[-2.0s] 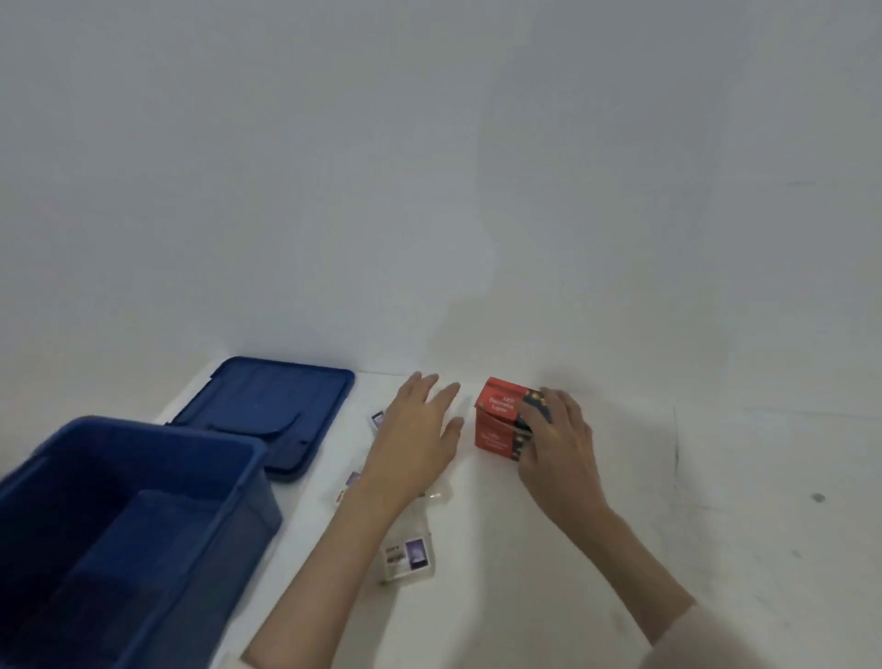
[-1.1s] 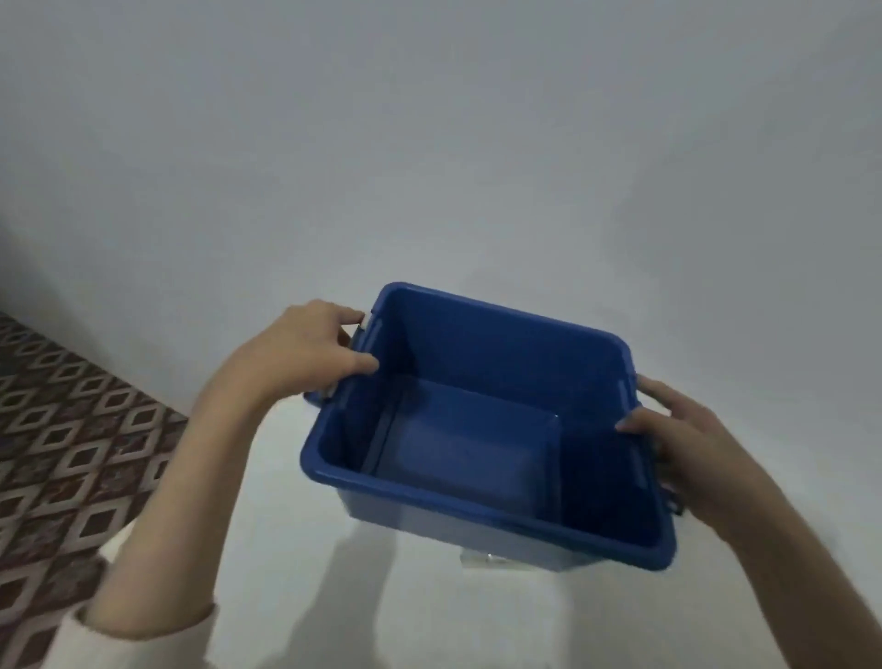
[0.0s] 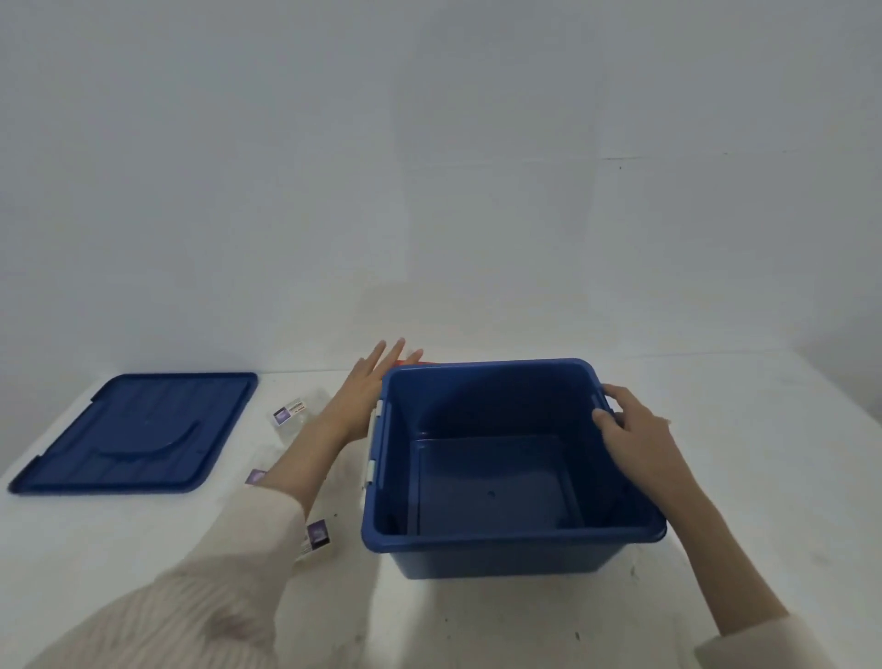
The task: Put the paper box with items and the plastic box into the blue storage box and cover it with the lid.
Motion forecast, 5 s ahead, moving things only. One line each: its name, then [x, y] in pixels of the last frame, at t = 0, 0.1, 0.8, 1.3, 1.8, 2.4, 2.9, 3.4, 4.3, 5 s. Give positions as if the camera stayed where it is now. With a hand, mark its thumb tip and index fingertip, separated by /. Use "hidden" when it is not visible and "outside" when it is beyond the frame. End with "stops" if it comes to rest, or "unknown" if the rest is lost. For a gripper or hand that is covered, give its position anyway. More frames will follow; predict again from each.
blue plastic storage box: [504, 469] [501, 469] [493, 453] stops
red LED light paper box: [411, 363] [417, 363] [498, 411] [548, 447] [523, 440] stops
small clear plastic box with purple label: [298, 417] [298, 417] [298, 417] [298, 417] [298, 417] [311, 409] [281, 354] [435, 400] [452, 446] [431, 437]
small clear plastic box with purple label: [324, 463] [324, 463] [324, 463] [324, 463] [324, 463] [304, 458] [299, 436] [514, 397] [475, 455] [458, 439]
left hand: [403, 411]/[411, 346] [403, 409]/[421, 354] [526, 411]/[495, 350] [578, 466]/[538, 415] [460, 371]/[468, 359] [296, 437]/[297, 386] [280, 376]/[262, 337] [427, 418]/[423, 391] [430, 434]/[442, 411] [352, 356]/[352, 361]
right hand: [598, 409]/[590, 383] [597, 409]/[590, 384] [585, 403]/[579, 380] [586, 403]/[581, 378] [566, 370]/[590, 321] [322, 457]/[292, 411] [308, 463]/[285, 416] [526, 414]/[471, 386] [485, 456]/[463, 418] [395, 386]/[406, 388]

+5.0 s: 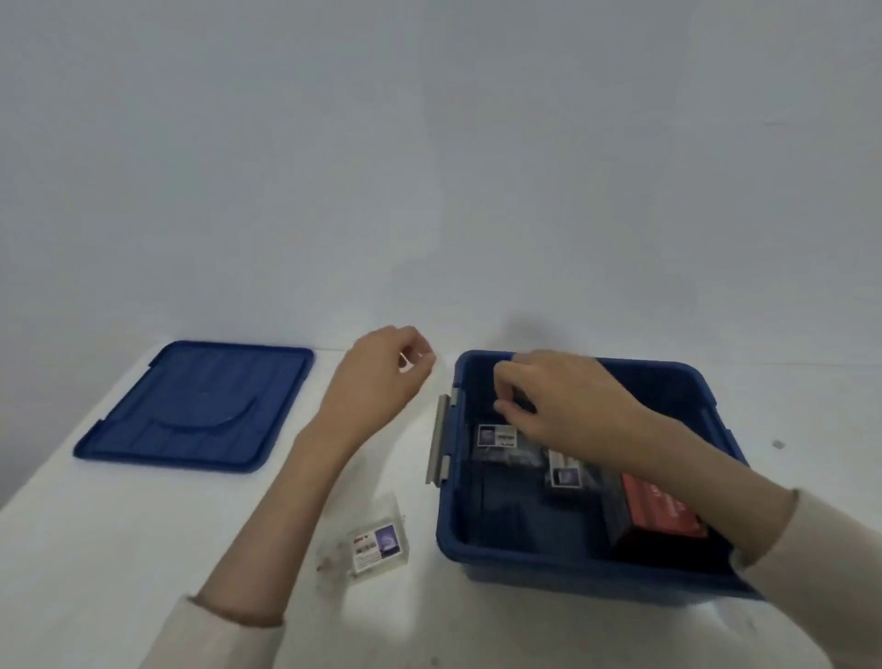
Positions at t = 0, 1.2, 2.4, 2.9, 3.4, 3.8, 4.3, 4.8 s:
small clear plastic box with purple label: hidden [330, 428] [525, 515] [538, 510] [522, 536] [510, 525] [508, 527] [484, 524]
small clear plastic box with purple label: [364, 546] [492, 384] [589, 473] [588, 435] [586, 434] [571, 513] [559, 529] [552, 534]
left hand: [432, 350]/[430, 355] [343, 450]/[318, 426] [506, 488]/[514, 468] [524, 518]/[531, 456] [537, 524]/[516, 467] [499, 491]/[498, 475] [502, 487]/[519, 459] [479, 393]/[474, 334]
right hand: [488, 392]/[499, 394] [490, 413]/[460, 349] [591, 518]/[564, 454] [555, 429]/[563, 355] [555, 428]/[560, 391] [527, 514]/[534, 458] [549, 529]/[533, 466] [658, 404]/[683, 353]

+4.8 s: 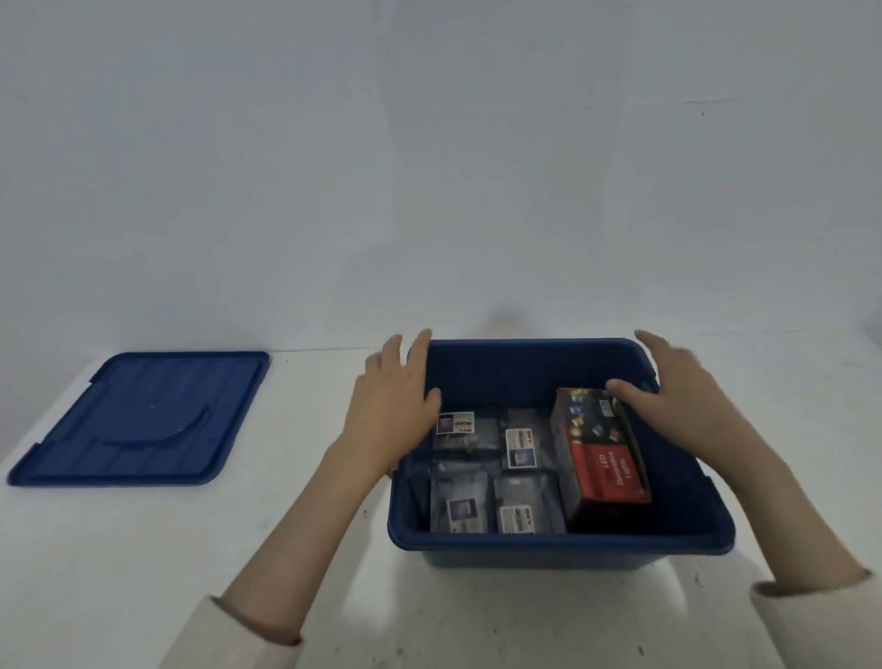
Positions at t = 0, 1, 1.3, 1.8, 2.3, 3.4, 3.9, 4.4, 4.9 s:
blue lid with black handle: [146, 417] [155, 430] [182, 380] [306, 146] [518, 442] [519, 456] stops
left hand: [434, 381]/[426, 323] [234, 449]/[227, 413] [166, 403]/[174, 383] [129, 126]/[129, 68] [373, 421]/[388, 402] [374, 431]/[380, 404] [369, 414]/[374, 407] [388, 411]/[355, 400] [395, 423]/[380, 405]
right hand: [606, 379]/[628, 328] [599, 404]/[594, 336] [598, 404]/[594, 340] [580, 324]/[594, 268] [659, 431]/[640, 433] [636, 455]/[625, 452] [633, 450]/[621, 441] stops

